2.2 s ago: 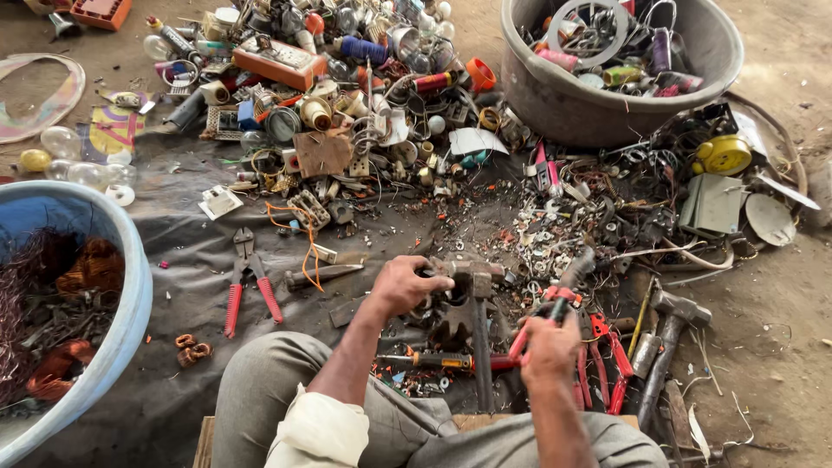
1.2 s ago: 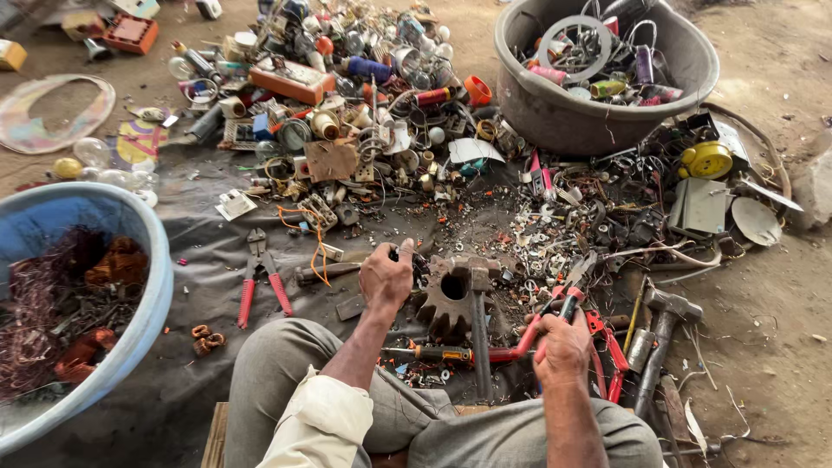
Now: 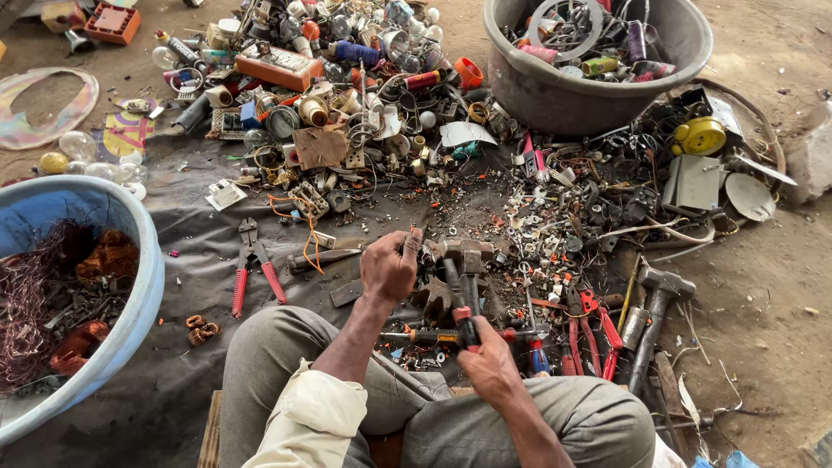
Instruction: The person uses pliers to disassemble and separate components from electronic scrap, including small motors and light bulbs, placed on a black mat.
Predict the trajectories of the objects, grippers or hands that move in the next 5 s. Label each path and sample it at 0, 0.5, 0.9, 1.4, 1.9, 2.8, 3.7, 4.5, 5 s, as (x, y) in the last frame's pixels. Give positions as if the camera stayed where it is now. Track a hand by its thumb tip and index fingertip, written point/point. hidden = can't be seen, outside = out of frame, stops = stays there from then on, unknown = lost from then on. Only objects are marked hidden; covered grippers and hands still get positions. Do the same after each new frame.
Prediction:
red and black handled pliers: (462, 313) (488, 315) (471, 323) (473, 313) (478, 303) (495, 301) (526, 307) (592, 304) (514, 295)
small dark motor stator: (422, 256) (420, 270) (421, 263) (422, 268) (430, 269) (423, 278) (414, 273) (380, 257) (393, 251)
left hand: (416, 230)/(413, 237) (425, 239)/(426, 244) (428, 243)/(420, 251) (430, 249)/(425, 259) (430, 247)/(429, 256) (423, 250)/(416, 262) (408, 244)/(418, 246) (374, 240)/(377, 260) (385, 223)/(388, 244)
right hand: (468, 357)/(462, 333) (488, 356)/(484, 334) (478, 370)/(474, 340) (478, 355)/(472, 330) (479, 347)/(478, 329) (481, 338)/(484, 321) (508, 347)/(517, 302) (556, 317)/(584, 289) (501, 331)/(506, 294)

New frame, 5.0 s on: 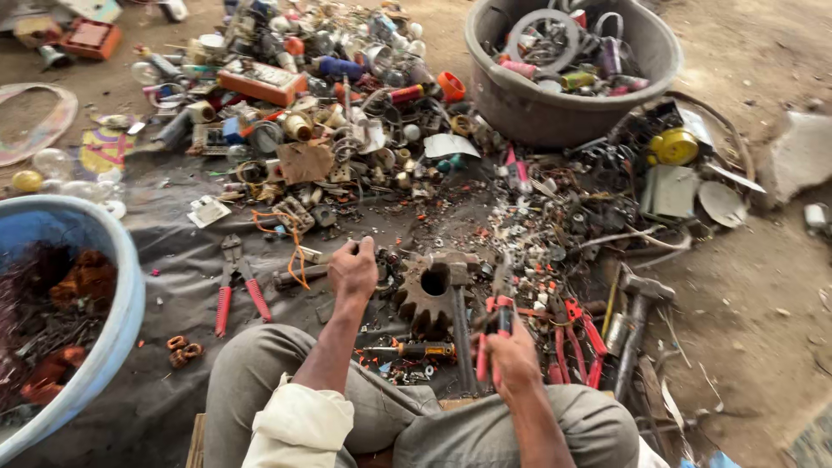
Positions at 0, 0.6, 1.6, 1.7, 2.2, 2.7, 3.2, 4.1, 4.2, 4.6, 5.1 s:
red and black handled pliers: (499, 306) (449, 335) (419, 294) (422, 294) (423, 307) (457, 281) (476, 272) (431, 304) stops
small dark motor stator: (377, 265) (379, 265) (378, 250) (380, 251) (373, 256) (396, 287) (389, 279) (390, 264) stops
left hand: (369, 237)/(372, 257) (367, 234)/(366, 254) (380, 239)/(370, 240) (381, 240)/(371, 241) (358, 233)/(361, 244) (396, 253)/(397, 266) (388, 248)/(389, 265) stops
right hand: (487, 343)/(492, 305) (462, 393)/(442, 339) (428, 335)/(415, 305) (429, 338)/(414, 307) (429, 347)/(422, 327) (451, 319)/(444, 297) (464, 305)/(467, 285) (443, 341)/(438, 330) (445, 341)/(437, 327) (444, 344)/(439, 331) (442, 345)/(429, 327)

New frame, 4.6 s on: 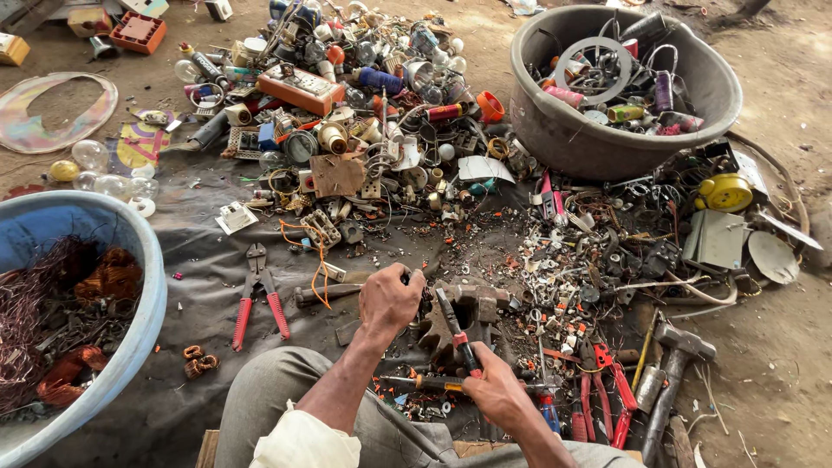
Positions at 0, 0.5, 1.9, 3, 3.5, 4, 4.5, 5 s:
red and black handled pliers: (459, 337) (458, 337) (491, 316) (527, 328) (538, 321) (510, 331) (461, 334) (472, 332)
small dark motor stator: (416, 287) (420, 289) (420, 316) (395, 263) (400, 269) (406, 274) (426, 283) (423, 304)
left hand: (419, 272)/(411, 280) (422, 275)/(413, 287) (423, 281)/(425, 290) (398, 255)/(391, 266) (404, 260)/(389, 267) (403, 253)/(395, 262) (433, 270)/(418, 276) (421, 271)/(420, 281)
right hand: (470, 383)/(465, 366) (468, 384)/(455, 362) (489, 355)/(486, 327) (510, 361)/(517, 336) (524, 350)/(525, 337) (504, 373)/(507, 359) (464, 378)/(459, 363) (468, 376)/(464, 358)

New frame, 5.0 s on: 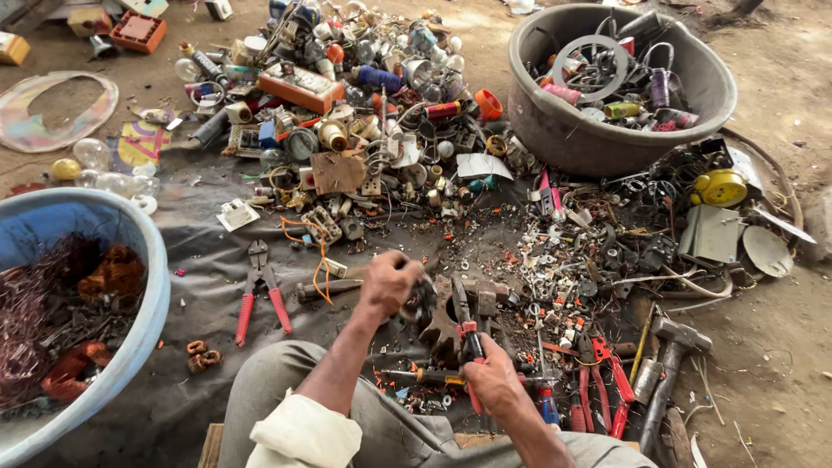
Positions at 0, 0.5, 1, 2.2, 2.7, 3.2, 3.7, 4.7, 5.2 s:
red and black handled pliers: (467, 326) (463, 324) (462, 339) (493, 323) (459, 331) (458, 331) (455, 339) (507, 308) (490, 329)
small dark motor stator: (419, 299) (410, 278) (398, 272) (413, 287) (416, 280) (419, 283) (403, 280) (420, 317) (410, 294)
left hand: (416, 267)/(414, 276) (398, 256)/(393, 265) (386, 251)/(381, 261) (398, 261)/(394, 274) (411, 265)/(404, 276) (419, 270)/(412, 289) (387, 252)/(387, 271) (422, 274)/(428, 280) (402, 266)/(397, 281)
right hand: (464, 370)/(460, 352) (464, 371)/(456, 340) (461, 385)/(454, 348) (491, 367)/(487, 332) (460, 374)/(456, 350) (455, 354)/(457, 356) (450, 363)/(448, 362) (502, 321)/(500, 321) (490, 351)/(483, 342)

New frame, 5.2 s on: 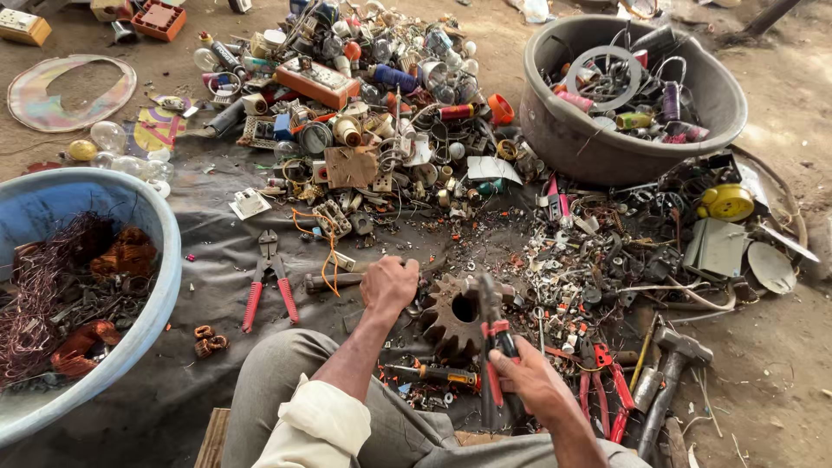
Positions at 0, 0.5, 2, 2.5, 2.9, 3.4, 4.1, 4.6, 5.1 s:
red and black handled pliers: (495, 329) (467, 328) (477, 327) (458, 339) (463, 333) (494, 318) (509, 309) (492, 321) (532, 312)
small dark motor stator: (416, 291) (431, 294) (411, 282) (406, 275) (396, 265) (426, 311) (437, 331) (391, 265) (411, 279)
left hand: (409, 263)/(404, 278) (424, 272)/(416, 292) (400, 257)/(399, 275) (390, 249)/(390, 266) (383, 246)/(384, 263) (432, 269)/(435, 280) (449, 305)/(446, 310) (367, 245)/(376, 252) (403, 252)/(402, 273)
right hand: (494, 350)/(488, 342) (461, 354)/(470, 349) (468, 349)/(477, 360) (453, 370)/(455, 364) (461, 369)/(463, 358) (485, 341)/(485, 333) (495, 333)/(499, 320) (479, 367)/(482, 327) (512, 346)/(522, 331)

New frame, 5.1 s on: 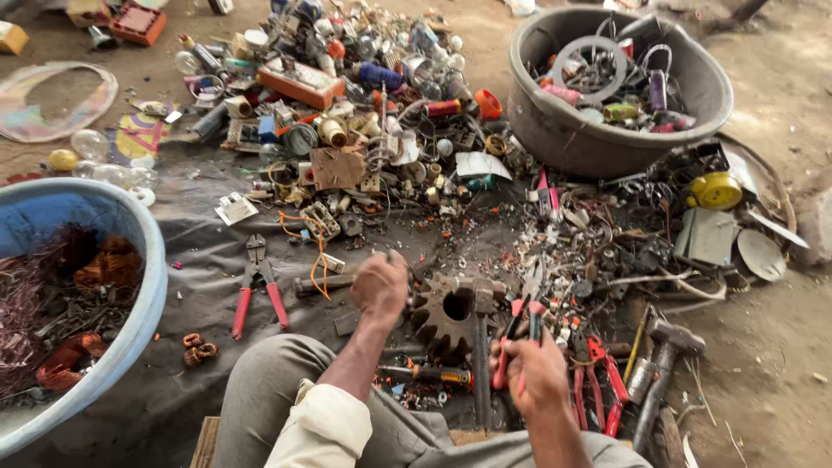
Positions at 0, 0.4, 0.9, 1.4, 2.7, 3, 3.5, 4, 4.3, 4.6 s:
red and black handled pliers: (525, 309) (485, 321) (454, 328) (464, 320) (502, 362) (526, 343) (509, 351) (506, 358) (496, 379) (451, 382)
small dark motor stator: (403, 279) (415, 276) (423, 280) (425, 300) (406, 280) (418, 329) (403, 286) (403, 286) (401, 286) (411, 288)
left hand: (394, 253)/(394, 274) (404, 251)/(400, 266) (418, 256)/(411, 273) (418, 267)/(415, 283) (396, 255)/(398, 267) (424, 292)/(418, 310) (388, 256)/(385, 271) (382, 255)/(372, 270) (389, 249)/(375, 272) (422, 260)/(386, 257)
right hand: (506, 344)/(516, 328) (470, 358)/(474, 338) (454, 371)/(457, 361) (458, 367)/(459, 345) (498, 421)/(496, 373) (511, 388)/(517, 353) (499, 397)/(507, 361) (490, 394)/(496, 375) (509, 440)/(488, 377) (441, 418)/(437, 404)

